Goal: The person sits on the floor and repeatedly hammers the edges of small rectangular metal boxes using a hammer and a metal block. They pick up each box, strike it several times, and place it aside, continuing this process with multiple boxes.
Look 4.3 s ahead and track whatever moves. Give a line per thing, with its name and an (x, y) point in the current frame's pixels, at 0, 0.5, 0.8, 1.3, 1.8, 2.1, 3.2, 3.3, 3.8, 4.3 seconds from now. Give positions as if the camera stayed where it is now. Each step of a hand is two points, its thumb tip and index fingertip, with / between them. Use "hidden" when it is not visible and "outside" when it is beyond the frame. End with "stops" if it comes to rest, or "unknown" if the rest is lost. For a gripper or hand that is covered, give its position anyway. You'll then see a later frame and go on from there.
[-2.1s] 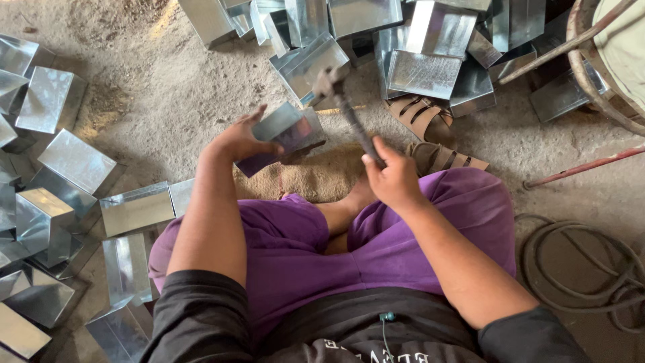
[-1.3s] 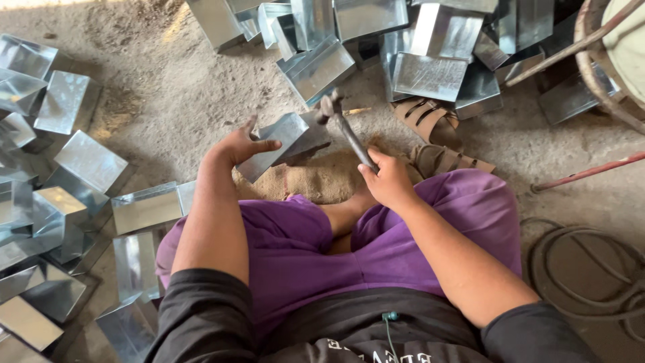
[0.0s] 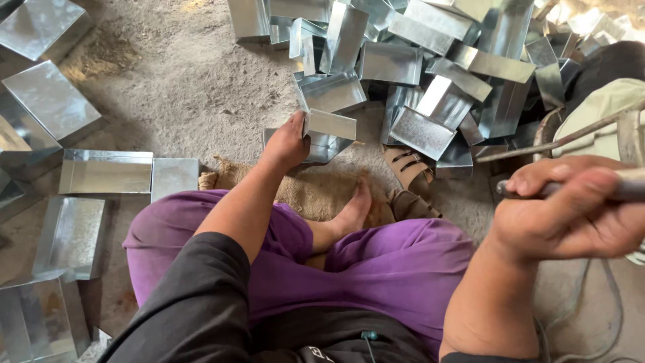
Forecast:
ball-peen hammer: (620, 184) (366, 91) (356, 107) (405, 127) (360, 149) (360, 149) (357, 151) (354, 148) (335, 164) (345, 159)
rectangular sheet-metal box: (328, 136) (328, 136) (328, 135) (278, 144) (276, 147) (270, 137) stops
left hand: (306, 138)/(305, 117) (306, 138)/(306, 118) (306, 136)/(304, 115) (288, 135)/(297, 131) (288, 131)/(293, 130) (280, 128)/(279, 113) (275, 169)/(272, 108) (279, 171)/(272, 110) (281, 170)/(276, 111) (279, 169)/(277, 113)
right hand: (583, 181)/(579, 173) (375, 158)/(379, 134) (364, 160)/(366, 139) (399, 178)/(403, 168) (366, 185)/(370, 181) (363, 184)/(368, 189) (359, 184)/(360, 179) (356, 184)/(360, 177) (349, 192)/(351, 185) (355, 190)/(359, 181)

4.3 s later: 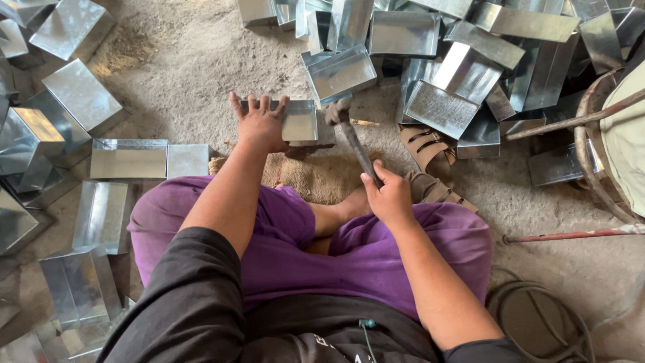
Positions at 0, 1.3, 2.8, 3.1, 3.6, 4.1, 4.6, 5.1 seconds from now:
ball-peen hammer: (354, 142) (351, 164) (362, 170) (372, 170) (377, 133) (344, 152) (356, 148) (422, 123)
rectangular sheet-metal box: (278, 122) hidden outside stops
rectangular sheet-metal box: (102, 217) (102, 217) (162, 142) (303, 127) (301, 124) (297, 125) (299, 121) (313, 105)
right hand: (364, 174)/(369, 165) (355, 192)/(361, 180) (360, 175)/(358, 175) (368, 184)/(370, 184) (380, 167)/(389, 146) (357, 178)/(360, 155) (364, 175)/(369, 153) (408, 167)/(419, 149)

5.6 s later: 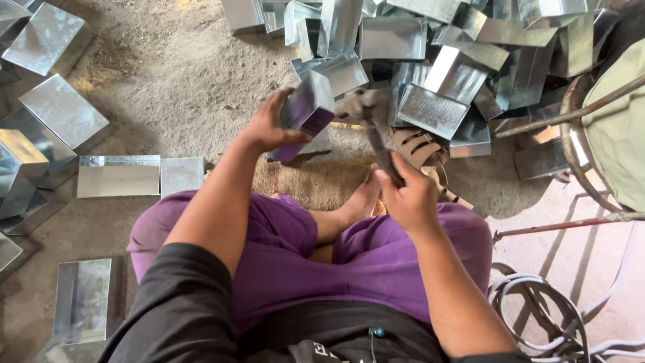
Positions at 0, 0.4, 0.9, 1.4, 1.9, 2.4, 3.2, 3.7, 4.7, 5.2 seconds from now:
ball-peen hammer: (375, 138) (591, 183) (367, 135) (366, 136) (390, 118) (608, 142) (361, 122) (339, 130) (341, 145) (345, 150)
rectangular sheet-metal box: (304, 114) (270, 143) (272, 146) (290, 139) (311, 115) (310, 145) (294, 110) (291, 109) (288, 121) (293, 114)
left hand: (308, 143)/(287, 89) (281, 137)/(251, 113) (285, 143)/(258, 104) (297, 133)/(276, 101) (293, 112)/(290, 93) (301, 129)/(308, 118) (263, 117)/(265, 115) (264, 117)/(265, 113) (261, 134)/(255, 113) (306, 121)/(311, 126)
right hand: (380, 170)/(388, 149) (588, 174)/(563, 169) (368, 165)/(376, 150) (369, 164)/(376, 148) (390, 156)/(399, 136) (554, 148)/(584, 108) (363, 161)/(363, 153) (344, 168)/(351, 146) (350, 172)/(356, 155) (353, 178)/(356, 172)

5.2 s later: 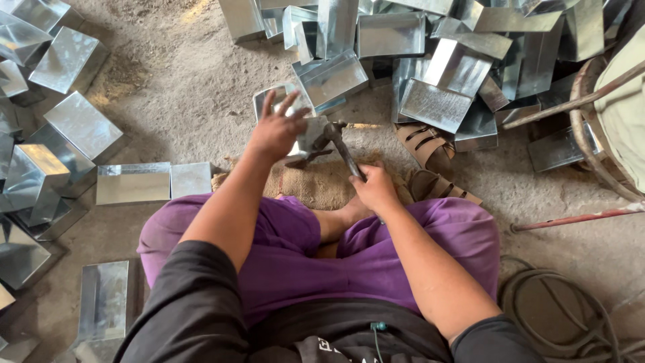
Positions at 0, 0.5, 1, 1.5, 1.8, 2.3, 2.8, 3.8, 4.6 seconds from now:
ball-peen hammer: (343, 151) (371, 107) (298, 98) (301, 105) (320, 77) (361, 119) (364, 161) (374, 81) (301, 93)
rectangular sheet-metal box: (285, 121) (303, 125) (306, 122) (309, 122) (311, 122) (304, 129) (304, 139) (291, 118) (299, 118)
left hand: (299, 127)/(304, 131) (285, 119)/(281, 106) (287, 121)/(286, 107) (287, 122)/(285, 105) (289, 123)/(287, 108) (284, 122)/(285, 111) (290, 126)/(287, 114) (273, 116)/(274, 100) (278, 121)/(270, 99)
right hand: (353, 179)/(356, 172) (373, 146)/(383, 122) (326, 126)/(327, 107) (321, 130)/(326, 108) (329, 127)/(336, 107) (364, 156)/(371, 135) (364, 175)/(366, 163) (379, 130)/(389, 105) (323, 131)/(326, 103)

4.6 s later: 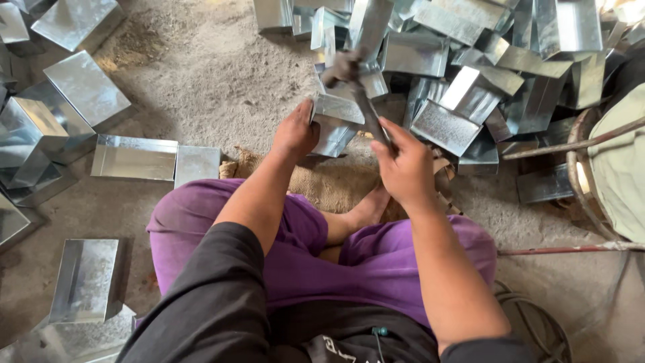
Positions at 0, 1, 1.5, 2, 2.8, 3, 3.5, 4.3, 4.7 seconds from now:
ball-peen hammer: (363, 103) (383, 152) (380, 151) (374, 166) (379, 162) (390, 150) (377, 132) (382, 151) (374, 162)
rectangular sheet-metal box: (335, 124) (298, 141) (300, 131) (303, 134) (307, 143) (308, 143) (305, 142) (306, 135) (308, 135)
left hand: (313, 122)/(311, 99) (308, 121)/(311, 117) (317, 129)/(305, 104) (314, 139)/(307, 103) (329, 166)/(310, 113) (321, 176)/(313, 114) (317, 174)/(314, 111) (311, 165)/(307, 108) (316, 166)/(307, 108)
right hand: (375, 143)/(384, 118) (384, 182)/(393, 166) (382, 184)/(391, 170) (378, 191)/(384, 177) (381, 190)/(388, 176) (390, 185)/(400, 171) (374, 163)/(384, 150) (388, 182)/(397, 170) (380, 184)/(387, 170)

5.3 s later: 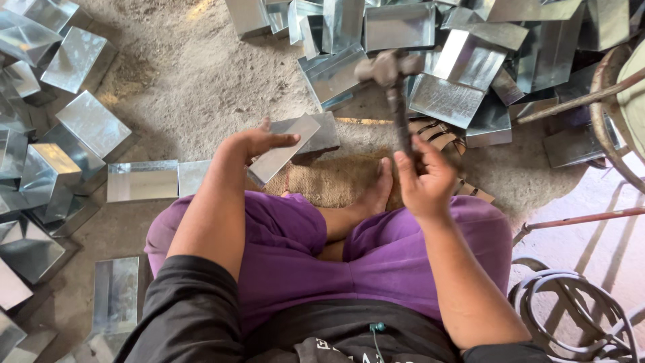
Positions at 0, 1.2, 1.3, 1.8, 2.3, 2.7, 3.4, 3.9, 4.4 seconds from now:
ball-peen hammer: (397, 106) (555, 130) (499, 107) (364, 114) (502, 96) (337, 139) (366, 136) (379, 84) (296, 86)
rectangular sheet-metal box: (283, 148) (299, 104) (300, 105) (300, 104) (272, 150) (271, 146) (290, 137) (320, 120) (326, 118)
left hand: (299, 139)/(265, 114) (314, 141)/(270, 90) (313, 141)/(269, 90) (314, 140)/(270, 88) (280, 140)/(255, 118) (278, 140)/(257, 123) (286, 126)/(269, 117) (296, 125)/(289, 101) (303, 127)/(294, 102)
right hand: (399, 156)/(408, 139) (481, 161)/(504, 146) (434, 162)/(449, 153) (372, 159)/(379, 142) (459, 152)/(475, 136) (351, 168)/(359, 154) (368, 167)/(375, 152) (395, 143)/(411, 110) (332, 125)/(334, 99)

